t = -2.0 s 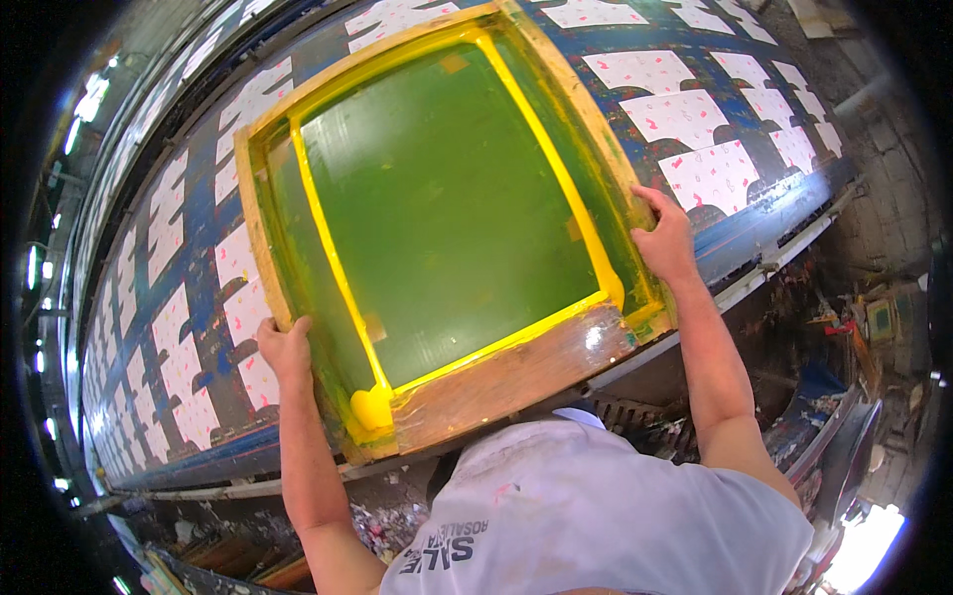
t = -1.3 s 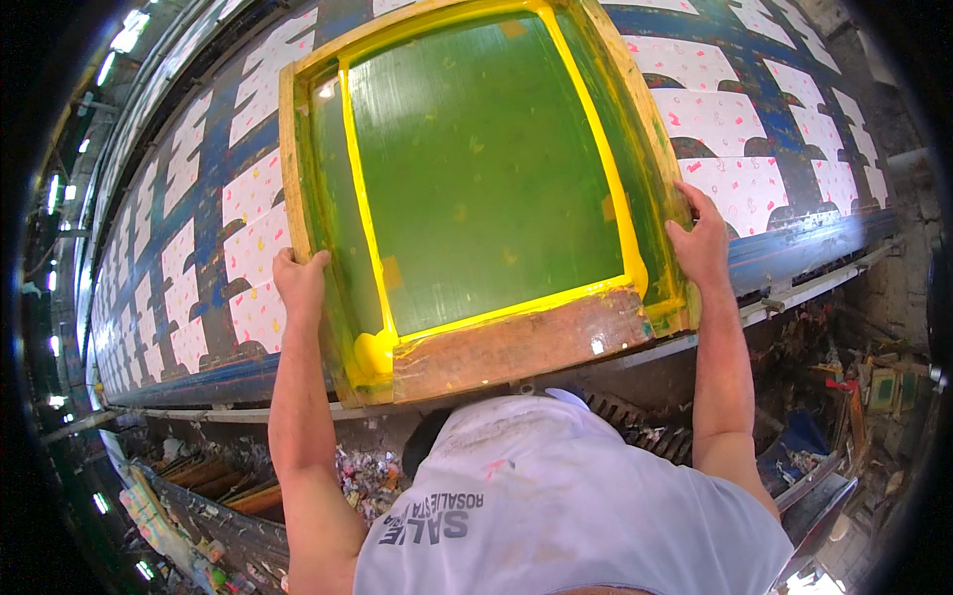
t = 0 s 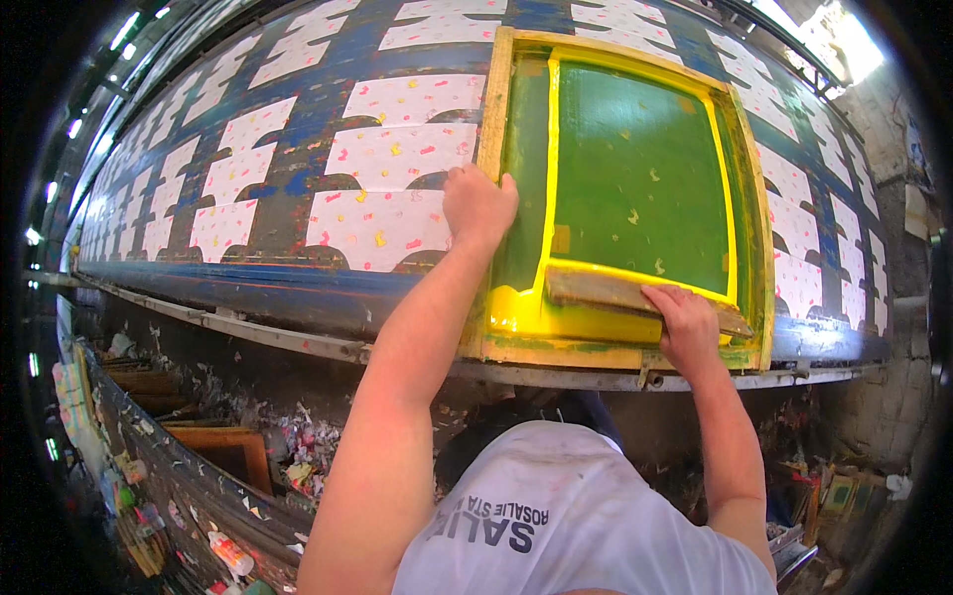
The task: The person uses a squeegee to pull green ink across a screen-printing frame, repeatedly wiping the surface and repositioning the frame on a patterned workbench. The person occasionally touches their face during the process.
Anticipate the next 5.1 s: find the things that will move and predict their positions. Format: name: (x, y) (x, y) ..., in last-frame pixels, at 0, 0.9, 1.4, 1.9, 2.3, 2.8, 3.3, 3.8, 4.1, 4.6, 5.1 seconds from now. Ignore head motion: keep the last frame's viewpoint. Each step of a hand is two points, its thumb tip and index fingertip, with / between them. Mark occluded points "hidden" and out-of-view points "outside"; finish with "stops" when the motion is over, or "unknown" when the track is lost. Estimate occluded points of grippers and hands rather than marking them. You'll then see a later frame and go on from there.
wooden screen-printing frame with green mesh: (628, 196) (612, 188) (626, 197) (637, 197) (632, 203) (649, 205) (653, 204) (705, 211) (753, 222) (787, 243) (742, 240)
wooden squeegee: (643, 299) (635, 63) (651, 116) (661, 295) (650, 336) (656, 337) (649, 345) (714, 336) (764, 341) (797, 350) (799, 349)
left hand: (506, 178)/(474, 179) (489, 188)/(463, 197) (489, 184)/(461, 193) (503, 174)/(466, 175) (489, 174)/(454, 177) (472, 177)/(435, 182) (454, 193)/(435, 191) (498, 180)/(486, 172) (602, 190)/(587, 183) (686, 220)/(675, 214) (681, 223)/(665, 215)
right hand: (669, 315)/(649, 291) (648, 75)/(628, 57) (654, 125)/(642, 113) (670, 301)/(656, 286) (629, 361)/(642, 328) (741, 296)/(759, 270) (750, 291)/(764, 261) (794, 284)/(803, 255) (815, 294)/(822, 271) (833, 310)/(840, 289) (832, 318)/(844, 298)

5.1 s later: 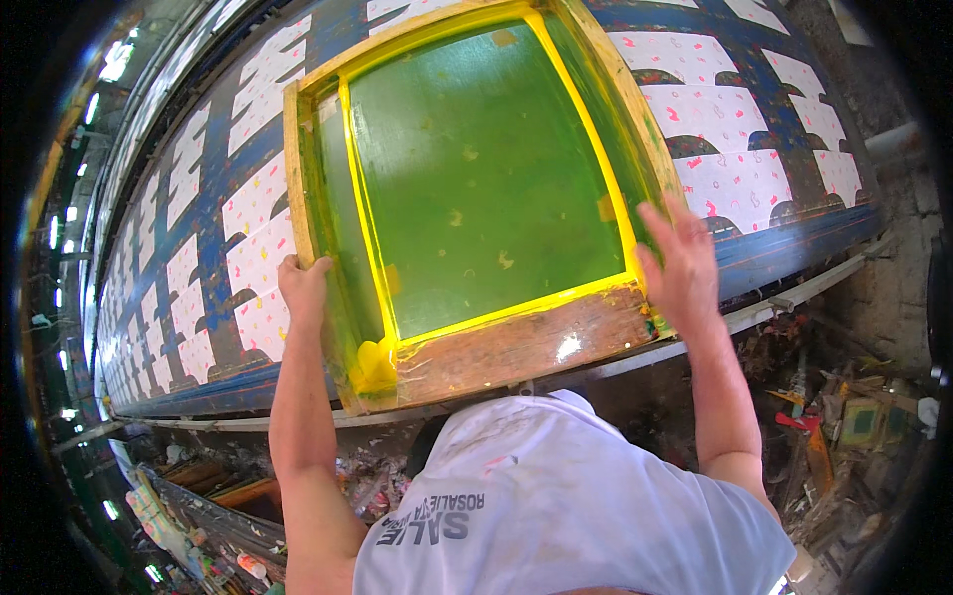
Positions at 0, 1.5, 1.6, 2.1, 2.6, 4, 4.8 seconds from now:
wooden screen-printing frame with green mesh: (476, 193) (447, 189) (453, 186) (434, 181) (463, 194) (487, 188) (510, 176)
wooden squeegee: (524, 345) (465, 148) (456, 113) (437, 41) (459, 105) (520, 343) (530, 349)
left hand: (324, 260)/(310, 263) (337, 244)/(318, 247) (336, 246)/(316, 249) (336, 254)/(311, 256) (330, 247)/(310, 251) (313, 239)/(296, 259) (315, 258)/(304, 257)
right hand: (644, 249)/(648, 206) (490, 146)/(455, 141) (479, 109)/(446, 105) (451, 31)/(426, 25) (466, 107)/(453, 103) (663, 233)/(671, 193) (685, 199)/(683, 162)

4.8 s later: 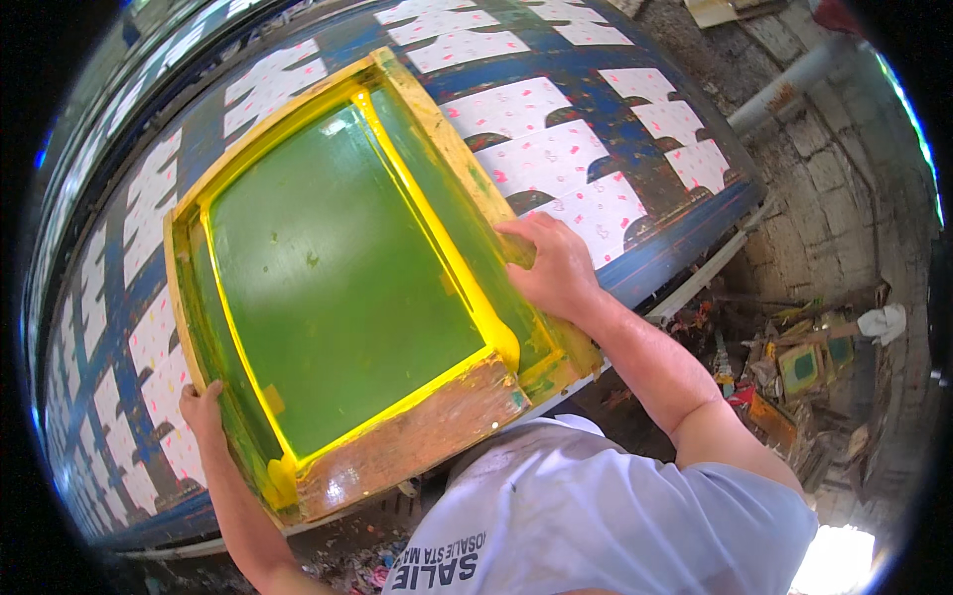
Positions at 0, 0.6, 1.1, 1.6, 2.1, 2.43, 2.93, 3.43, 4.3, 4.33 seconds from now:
wooden screen-printing frame with green mesh: (354, 283) (497, 199) (552, 183) (520, 202) (536, 199) (542, 207) (537, 199) (527, 179) (542, 204) (539, 201)
wooden squeegee: (414, 437) (564, 342) (620, 306) (638, 294) (626, 283) (633, 300) (552, 169) (478, 73) (567, 195) (573, 201)
left hand: (215, 385)/(205, 386) (315, 302)/(297, 302) (389, 268)/(370, 271) (399, 268)/(376, 276) (408, 249)/(380, 252) (410, 246)/(384, 251) (411, 255)/(386, 255) (415, 260)/(385, 261) (414, 251)/(386, 260) (413, 249)/(385, 258)
right hand: (517, 262)/(508, 227) (640, 202)/(633, 172) (669, 192)/(665, 166) (675, 284)/(659, 260) (638, 281)/(613, 276) (647, 298)/(624, 289) (565, 174)/(539, 168) (487, 68)/(460, 63) (578, 196)/(557, 191) (584, 204)/(563, 200)

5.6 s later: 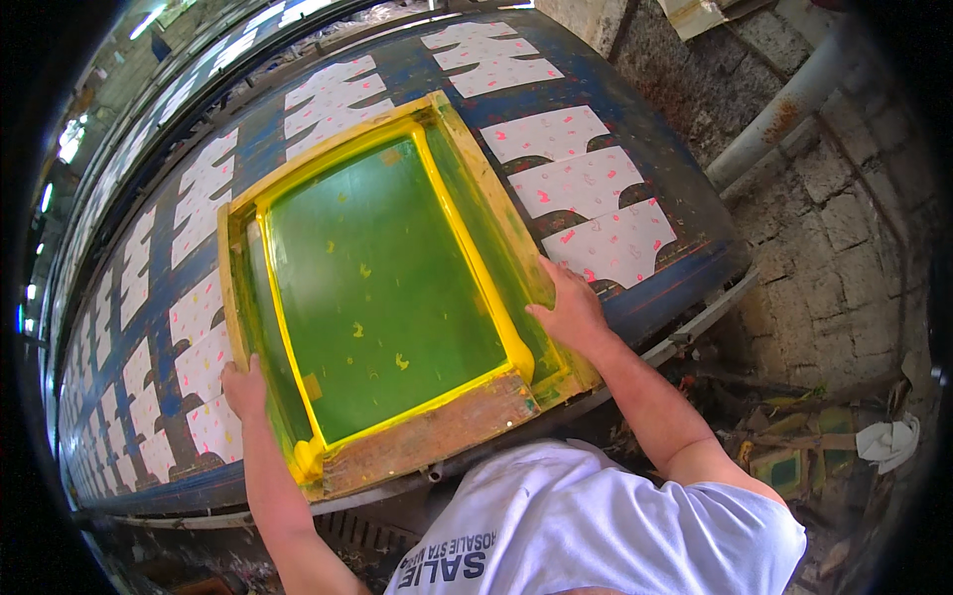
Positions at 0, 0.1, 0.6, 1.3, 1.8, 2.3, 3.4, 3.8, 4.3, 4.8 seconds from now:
wooden screen-printing frame with green mesh: (390, 290) (387, 290) (395, 288) (544, 217) (589, 207) (568, 223) (579, 210) (575, 205) (561, 203) (578, 208)
wooden squeegee: (432, 437) (434, 438) (433, 440) (604, 352) (651, 326) (670, 313) (625, 259) (550, 139) (513, 93) (578, 176)
left hand: (252, 357)/(236, 367) (254, 361)/(238, 367) (254, 365)/(245, 364) (374, 294)/(357, 288) (443, 270)/(426, 266) (445, 274)/(424, 280) (468, 250)/(438, 250) (458, 248)/(440, 264) (458, 255)/(436, 269) (457, 244)/(431, 256)
right hand: (535, 307)/(545, 257) (535, 306)/(544, 256) (546, 290)/(541, 245) (677, 228)/(675, 196) (701, 216)/(698, 187) (699, 312)/(683, 287) (649, 254)/(623, 247) (570, 134)/(545, 130) (535, 91)/(510, 84) (600, 170)/(575, 167)

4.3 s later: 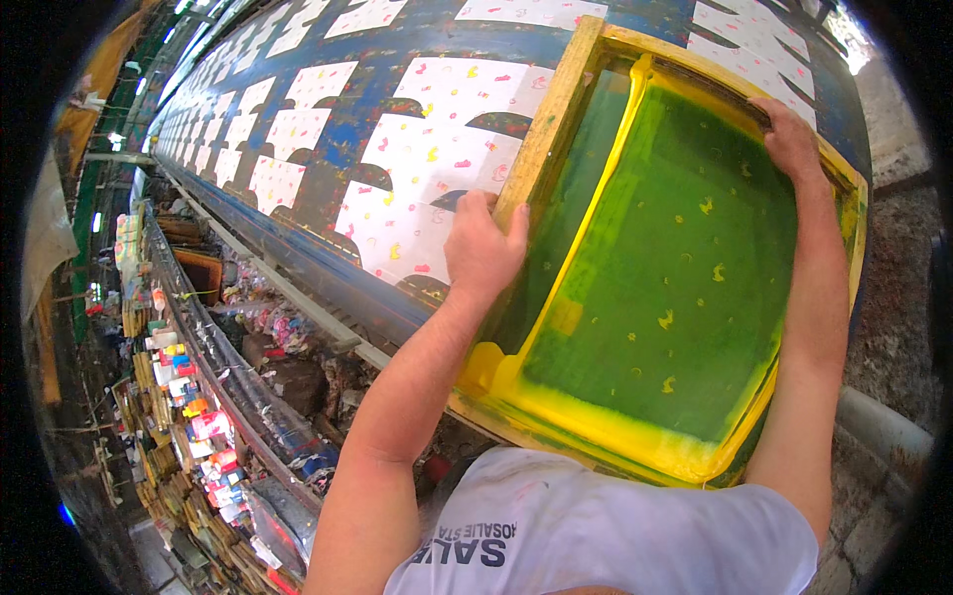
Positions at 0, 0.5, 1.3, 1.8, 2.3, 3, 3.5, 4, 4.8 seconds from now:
wooden screen-printing frame with green mesh: (670, 260) (682, 282) (690, 279) (670, 228) (671, 249) (717, 294) (772, 365) (691, 508) (672, 531)
wooden squeegee: (752, 109) (722, 254) (613, 481) (632, 486) (651, 490) (643, 484) (720, 566) outside (767, 528)
left hand: (520, 209)/(492, 203) (530, 199)/(504, 187) (526, 185)/(498, 185) (489, 170)/(456, 173) (493, 179)/(462, 188) (503, 200)/(471, 195) (500, 313)/(460, 299) (451, 576)/(431, 560) outside
right hand: (774, 129)/(755, 96) (745, 275)/(726, 244) (604, 493)/(620, 478) unknown

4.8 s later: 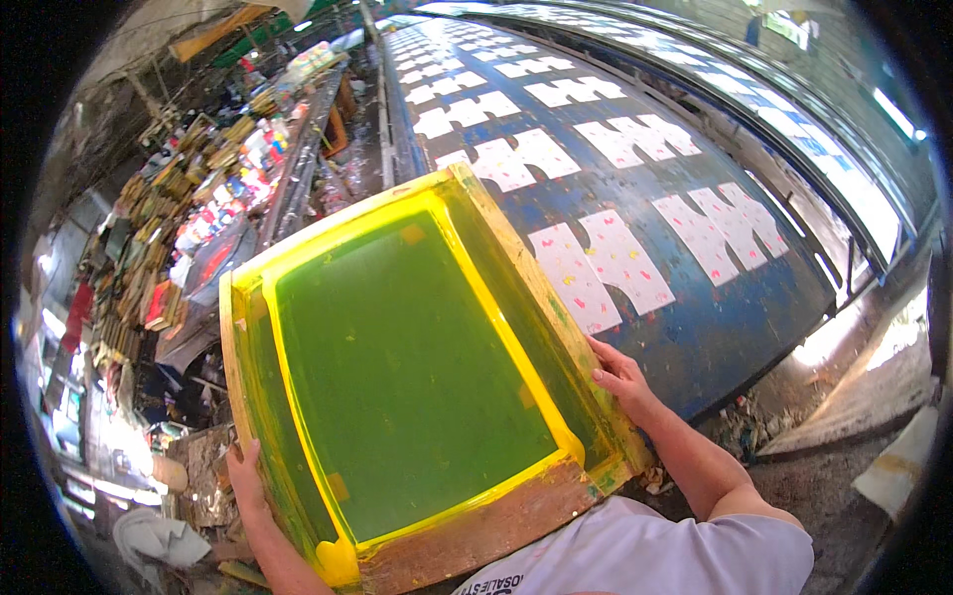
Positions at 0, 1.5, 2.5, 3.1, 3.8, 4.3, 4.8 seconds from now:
wooden screen-printing frame with green mesh: (414, 379) (638, 265) (787, 244) (797, 219) (830, 229) (818, 279) (783, 274)
wooden squeegee: (476, 535) (708, 409) (837, 343) (854, 287) (868, 300) (856, 318) (799, 291)
left hand: (244, 439)/(246, 438) (436, 337)/(397, 346) (690, 252)/(648, 259) (728, 215)/(699, 222) (841, 303)/(823, 323) (835, 436)/(821, 466) (824, 412)/(816, 437)
right hand: (589, 374)/(583, 337) (765, 281)/(750, 257) (850, 273)/(836, 259) (856, 249)/(848, 235) (844, 214)/(825, 201) (823, 208)/(803, 205) (750, 181)/(730, 183)

